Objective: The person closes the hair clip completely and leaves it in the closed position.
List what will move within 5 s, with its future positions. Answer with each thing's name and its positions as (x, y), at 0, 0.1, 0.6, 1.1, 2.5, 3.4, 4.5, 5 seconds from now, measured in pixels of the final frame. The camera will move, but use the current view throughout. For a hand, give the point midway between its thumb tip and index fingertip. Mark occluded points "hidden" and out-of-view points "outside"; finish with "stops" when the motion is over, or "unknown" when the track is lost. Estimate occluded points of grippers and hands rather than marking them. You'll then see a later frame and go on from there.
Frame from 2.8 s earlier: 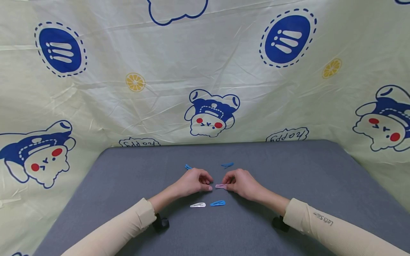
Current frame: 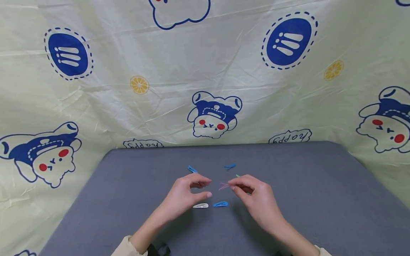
pink hair clip: (225, 186) (224, 187) (226, 191) (224, 195) (223, 200) (225, 200) (237, 196) (238, 198)
left hand: (219, 187) (219, 189) (225, 193) (228, 198) (225, 201) (225, 200) (238, 197) (240, 199)
right hand: (237, 184) (235, 186) (238, 191) (236, 195) (234, 197) (234, 201) (246, 198) (248, 198)

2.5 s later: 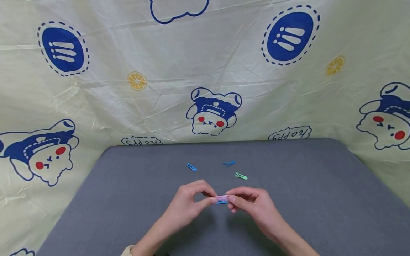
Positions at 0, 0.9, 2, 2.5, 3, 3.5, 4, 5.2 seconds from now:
pink hair clip: (222, 198) (225, 198) (236, 194) (237, 196) (239, 197) stops
left hand: (225, 199) (225, 198) (238, 195) (240, 196) (241, 197) (242, 199) (241, 195) (227, 162)
right hand: (234, 195) (233, 199) (246, 196) (247, 196) (249, 196) (251, 197) (252, 197) (248, 167)

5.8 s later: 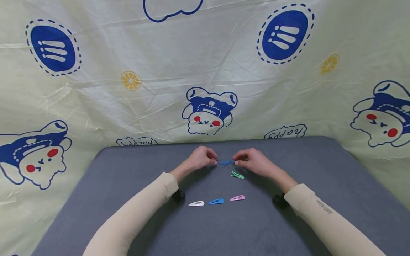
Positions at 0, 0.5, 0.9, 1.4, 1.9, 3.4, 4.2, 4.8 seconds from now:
blue hair clip: (226, 163) (226, 163) (224, 163) (225, 162) (226, 159) (223, 173) (221, 190) (219, 197)
left hand: (224, 160) (224, 161) (225, 162) (224, 162) (222, 158) (213, 174) (216, 190) (224, 197)
right hand: (241, 161) (237, 161) (236, 162) (237, 161) (237, 159) (234, 173) (234, 188) (231, 194)

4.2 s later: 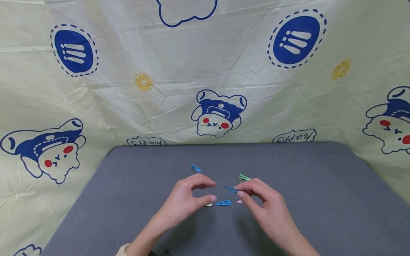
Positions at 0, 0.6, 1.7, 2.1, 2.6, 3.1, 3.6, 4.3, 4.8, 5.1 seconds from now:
blue hair clip: (232, 190) (229, 196) (227, 202) (226, 202) (226, 198) (226, 196) (225, 196) (223, 196) (217, 203) (214, 206)
left hand: (225, 191) (233, 197) (229, 204) (229, 204) (230, 200) (229, 197) (229, 198) (225, 199) (218, 204) (214, 207)
right hand: (243, 189) (240, 195) (237, 200) (237, 201) (239, 196) (239, 194) (238, 195) (232, 197) (227, 203) (224, 206)

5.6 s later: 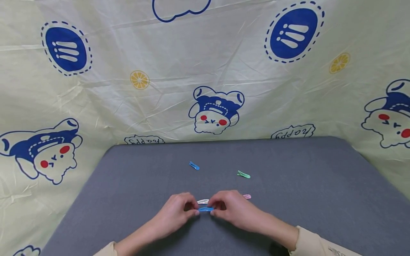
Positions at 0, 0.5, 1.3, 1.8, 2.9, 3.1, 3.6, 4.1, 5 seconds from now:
left hand: (207, 209) (205, 210) (205, 213) (202, 210) (189, 172) (188, 168) (191, 161) stops
right hand: (217, 210) (216, 211) (215, 214) (216, 214) (219, 176) (216, 170) (209, 164) (204, 163) (202, 167)

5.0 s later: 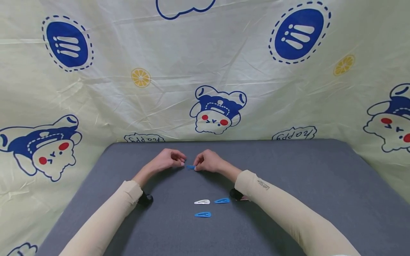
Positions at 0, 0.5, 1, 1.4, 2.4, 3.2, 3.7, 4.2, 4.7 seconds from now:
blue hair clip: (192, 167) (192, 167) (198, 167) (202, 165) (215, 166) (225, 177) (228, 187) (225, 191) (223, 197)
left hand: (193, 160) (192, 162) (193, 166) (195, 167) (208, 168) (215, 179) (220, 187) (230, 194) (227, 198)
right hand: (202, 167) (204, 166) (208, 165) (211, 164) (226, 166) (236, 178) (239, 186) (237, 191) (234, 194)

